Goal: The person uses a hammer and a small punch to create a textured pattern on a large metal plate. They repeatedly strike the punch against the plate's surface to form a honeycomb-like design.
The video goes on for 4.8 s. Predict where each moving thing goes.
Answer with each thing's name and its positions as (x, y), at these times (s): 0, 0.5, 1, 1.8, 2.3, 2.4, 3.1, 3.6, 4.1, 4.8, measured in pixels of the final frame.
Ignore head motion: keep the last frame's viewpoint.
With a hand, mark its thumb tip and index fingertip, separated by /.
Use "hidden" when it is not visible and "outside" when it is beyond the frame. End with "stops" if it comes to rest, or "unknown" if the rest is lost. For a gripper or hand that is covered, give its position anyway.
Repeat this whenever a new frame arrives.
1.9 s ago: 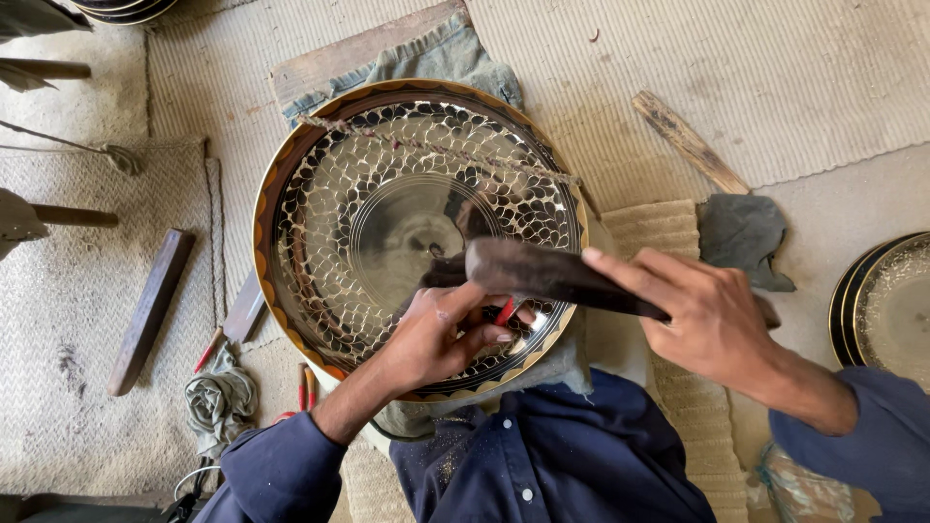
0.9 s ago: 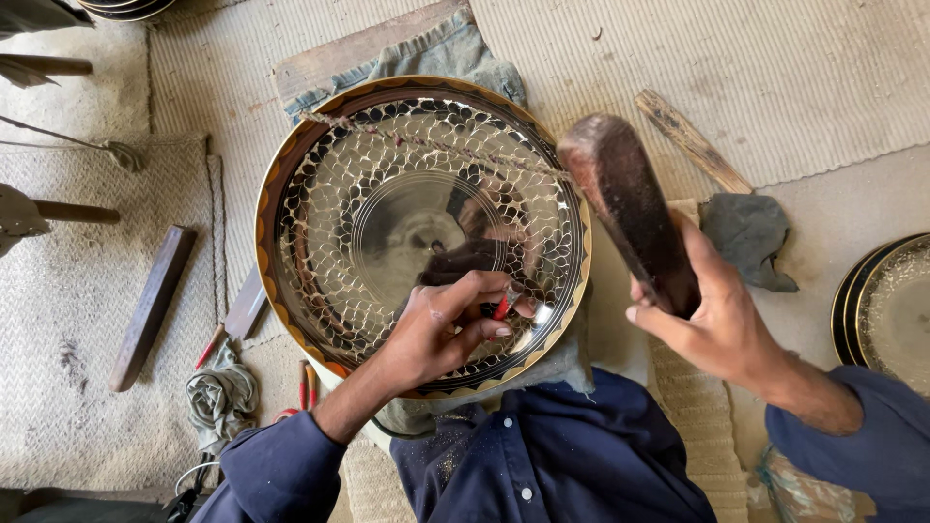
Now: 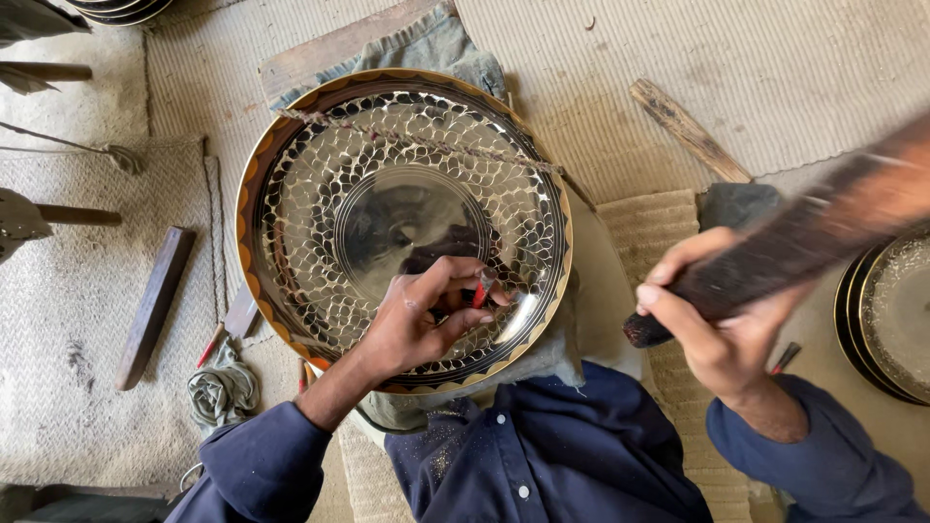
dark wooden mallet stick: (792, 240) (596, 236) (601, 275) (601, 277) (581, 254) (615, 222) (602, 271) (623, 279) (640, 294) (622, 263)
left hand: (483, 317)/(485, 274) (481, 317)/(484, 274) (487, 319)/(489, 277) (486, 320)/(491, 275) (487, 322)/(493, 281) (486, 321)/(493, 282) (489, 324)/(496, 279) (490, 324)/(500, 279) (491, 326)/(501, 288) (472, 298)/(461, 260)
right hand: (646, 285)/(719, 229) (619, 297)/(603, 225) (629, 296)/(611, 227) (629, 296)/(619, 226) (619, 288)/(589, 227) (613, 289)/(597, 218) (638, 297)/(608, 226) (663, 301)/(629, 244) (676, 314)/(645, 251) (629, 293)/(650, 220)

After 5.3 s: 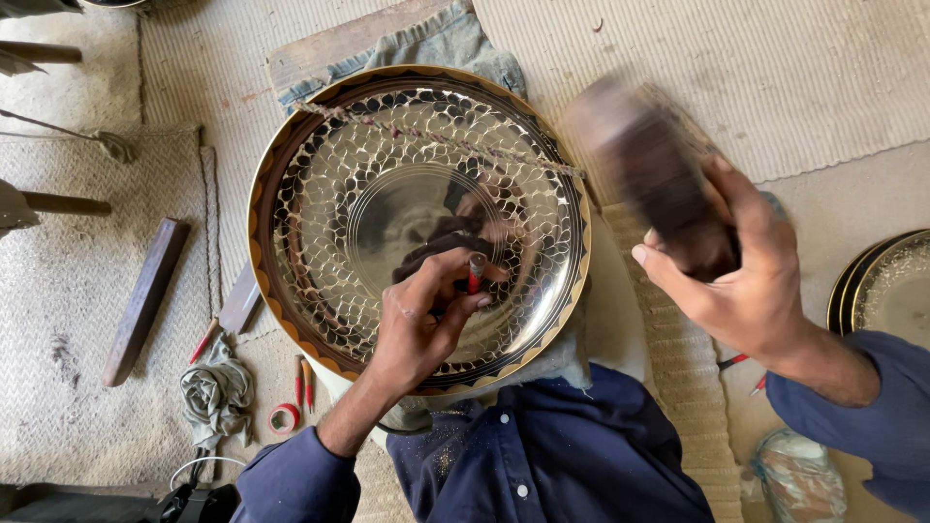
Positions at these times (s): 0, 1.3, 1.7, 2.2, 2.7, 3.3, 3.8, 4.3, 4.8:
dark wooden mallet stick: (668, 189) (606, 247) (596, 219) (601, 205) (590, 224) (600, 211) (606, 206) (589, 246) (650, 252)
small red-taped metal punch: (474, 280) (473, 283) (469, 280) (471, 282) (469, 281) (472, 285) (476, 284) (475, 286) (450, 277)
right hand: (644, 251)/(679, 190) (627, 258)/(604, 184) (624, 245)/(587, 188) (616, 243)/(592, 182) (621, 254)/(588, 188) (623, 264)/(596, 193) (628, 262)/(599, 191) (627, 270)/(601, 198) (614, 297)/(634, 246)

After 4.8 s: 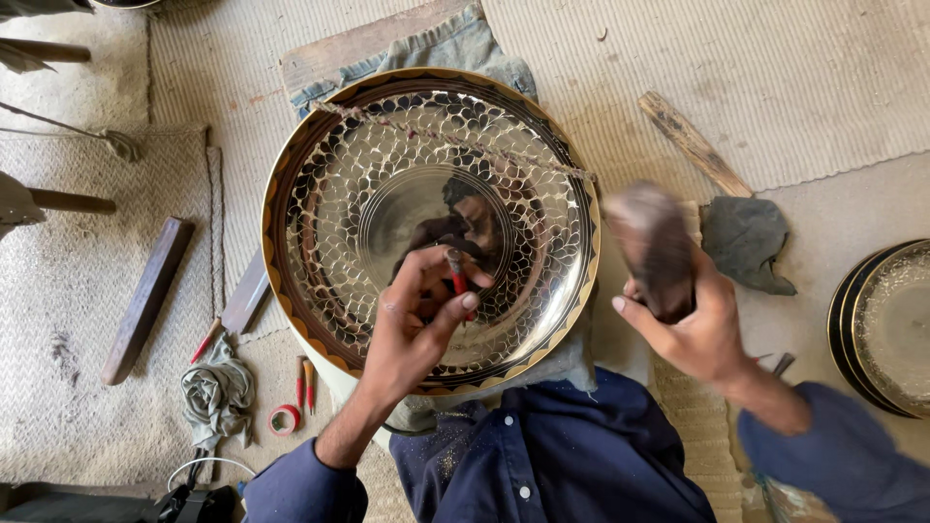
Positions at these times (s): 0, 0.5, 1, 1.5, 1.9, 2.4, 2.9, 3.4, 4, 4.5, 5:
dark wooden mallet stick: (657, 259) (697, 269) (634, 269) (659, 262) (647, 275) (644, 301) (634, 291) (633, 282) (622, 281) (701, 220) (624, 269)
small red-taped metal punch: (459, 280) (513, 313) (514, 314) (512, 309) (518, 311) (522, 310) (524, 309) (516, 304) stops
left hand: (471, 300)/(467, 258) (513, 336)/(518, 289) (513, 335)/(522, 290) (514, 331)/(519, 286) (518, 332)/(527, 286) (521, 331)/(531, 286) (523, 331)/(533, 292) (522, 325)/(530, 278) (520, 328)/(528, 286) (520, 324)/(521, 279) (521, 325)/(521, 280)
right hand: (620, 303)/(641, 253) (652, 333)/(685, 290) (664, 331)/(647, 260) (658, 325)/(689, 243) (674, 321)/(678, 246) (663, 321)/(662, 240) (677, 321)/(666, 242) (669, 325)/(654, 242) (668, 314)/(636, 244) (676, 295)/(709, 217) (666, 309)/(637, 239)

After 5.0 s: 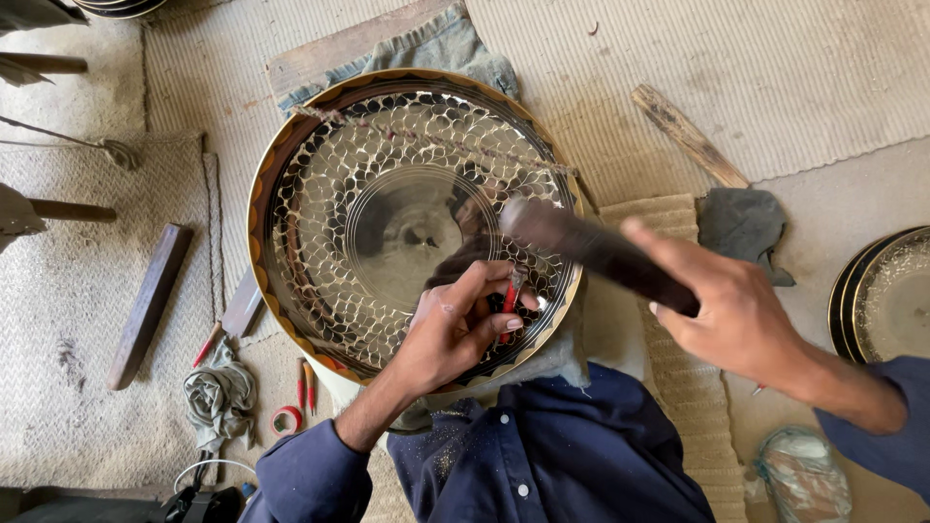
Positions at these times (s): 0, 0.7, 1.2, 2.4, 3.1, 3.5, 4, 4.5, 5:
dark wooden mallet stick: (618, 261) (634, 248) (669, 231) (611, 272) (672, 188) (619, 234) (646, 196) (660, 189) (636, 213)
right hand: (661, 301)/(630, 231) (657, 300)/(631, 222) (670, 284)/(694, 206) (640, 283)/(631, 192) (642, 273)/(640, 204) (643, 283)/(620, 213) (644, 279)/(635, 195) (644, 281)/(643, 195) (645, 281)/(652, 189)

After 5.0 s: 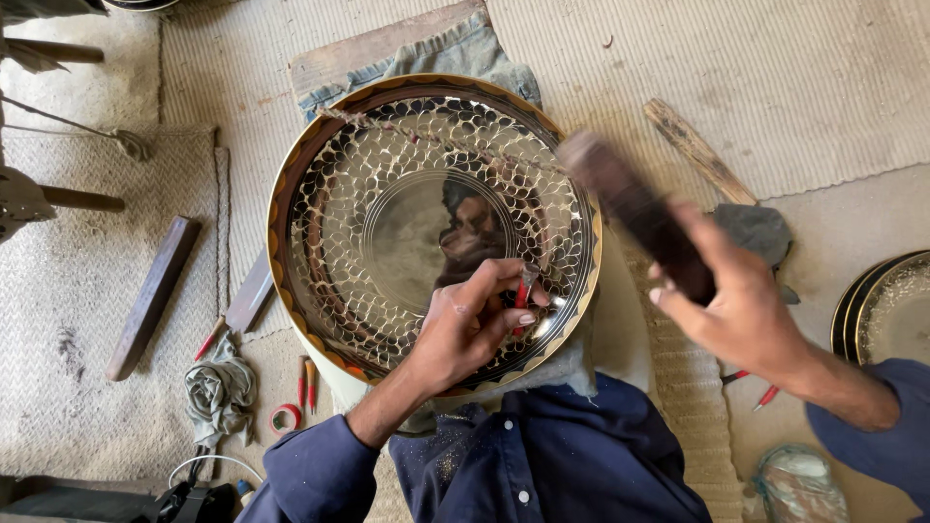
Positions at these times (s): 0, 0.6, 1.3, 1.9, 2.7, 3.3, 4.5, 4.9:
dark wooden mallet stick: (650, 225) (624, 247) (721, 274) (730, 242) (621, 254) (638, 215) (607, 218) (618, 205)
small red-taped metal punch: (523, 293) (523, 297) (478, 271) (506, 292) stops
left hand: (526, 316)/(525, 273) (523, 316)/(526, 275) (492, 291)/(481, 249) (510, 313)/(505, 269) stops
right hand: (656, 292)/(666, 202) (657, 284)/(622, 220) (632, 311)/(674, 271) (667, 307)/(721, 245) (665, 282)/(640, 205) (663, 288)/(642, 206) (643, 276)/(610, 206) (645, 270)/(622, 194)

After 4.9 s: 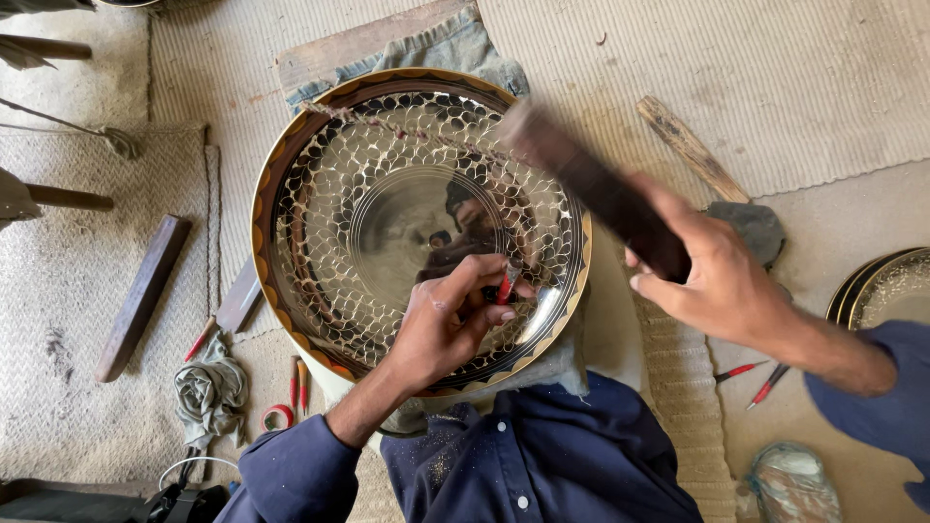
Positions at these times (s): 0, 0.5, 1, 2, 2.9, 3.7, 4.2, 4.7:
dark wooden mallet stick: (613, 203) (616, 210) (648, 195) (620, 226) (627, 256) (617, 201) (623, 194) (597, 233)
right hand: (640, 269)/(617, 192) (639, 281)/(613, 202) (649, 266)/(678, 164) (661, 274)/(627, 211) (635, 269)/(632, 199) (634, 251)/(606, 184) (633, 261)/(617, 182) (634, 255)/(604, 186)

